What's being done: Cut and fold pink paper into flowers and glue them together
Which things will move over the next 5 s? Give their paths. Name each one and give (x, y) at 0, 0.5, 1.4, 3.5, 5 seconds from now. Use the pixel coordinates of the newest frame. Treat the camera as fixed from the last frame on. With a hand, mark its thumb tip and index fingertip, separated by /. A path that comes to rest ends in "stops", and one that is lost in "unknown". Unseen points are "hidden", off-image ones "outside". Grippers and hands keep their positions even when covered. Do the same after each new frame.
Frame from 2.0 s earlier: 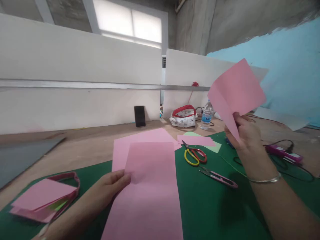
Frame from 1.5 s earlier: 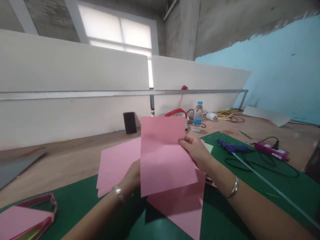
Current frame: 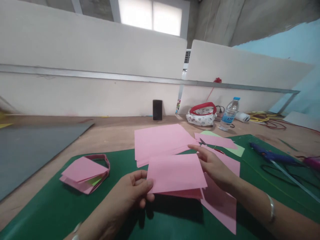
pink paper sheet: (176, 174) (175, 178) (187, 203) (195, 218) (178, 194)
left hand: (158, 177)/(156, 181) (158, 180)/(155, 183) (165, 181)/(164, 173) (179, 193)/(175, 214) (159, 175)/(153, 188)
right hand: (191, 158)/(187, 145) (197, 157)/(188, 155) (191, 190)/(181, 186) (185, 193)/(188, 202) (190, 185)/(203, 190)

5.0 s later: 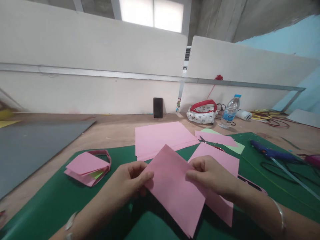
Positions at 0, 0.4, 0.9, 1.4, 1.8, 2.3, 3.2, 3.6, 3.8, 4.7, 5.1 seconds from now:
pink paper sheet: (175, 188) (170, 187) (169, 185) (174, 188) (175, 179) (176, 193) (172, 158) (172, 158) (171, 157) (180, 148) (169, 158)
left hand: (157, 169)/(152, 181) (149, 160)/(147, 168) (153, 163)/(151, 178) (157, 164)/(157, 178) (164, 178)/(164, 181) (154, 164)/(152, 176) (166, 185)/(164, 189) (168, 183)/(165, 188) (167, 182)/(162, 188) (170, 178)/(164, 185) (186, 197)/(181, 205)
right hand: (187, 180)/(200, 184) (187, 181)/(198, 188) (185, 182)/(190, 191) (186, 178)/(193, 185) (185, 174)/(189, 180) (186, 184)/(193, 187) (184, 181)/(183, 175) (184, 180)/(182, 175) (184, 182)/(185, 178) (181, 181)/(181, 177) (177, 202)/(175, 202)

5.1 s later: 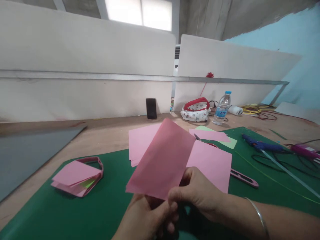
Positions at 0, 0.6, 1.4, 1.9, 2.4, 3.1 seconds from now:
pink paper sheet: (162, 160) (164, 161) (165, 164) (133, 148) (162, 176) (154, 187)
pink paper sheet: (211, 167) (211, 167) (211, 167) (205, 167) (211, 153) (211, 153)
left hand: (180, 198)/(176, 206) (177, 203)/(169, 213) (167, 188)/(165, 205) (130, 158)/(125, 173) (155, 177)/(147, 194) (154, 185)/(151, 195)
right hand: (171, 204)/(169, 205) (188, 149)/(193, 153) (187, 147)/(192, 156) (182, 191)/(179, 198) (183, 169)/(184, 170) (184, 167)/(174, 161)

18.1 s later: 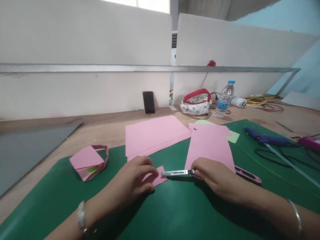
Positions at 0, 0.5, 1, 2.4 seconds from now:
silver utility knife: (180, 173) (179, 176) (175, 177) (174, 180)
left hand: (157, 187)/(159, 180) (156, 184)/(156, 177) (159, 178)/(168, 169) unknown
right hand: (196, 171)/(194, 176) (192, 175)/(183, 174) (187, 179)/(180, 176) (189, 190)/(177, 183)

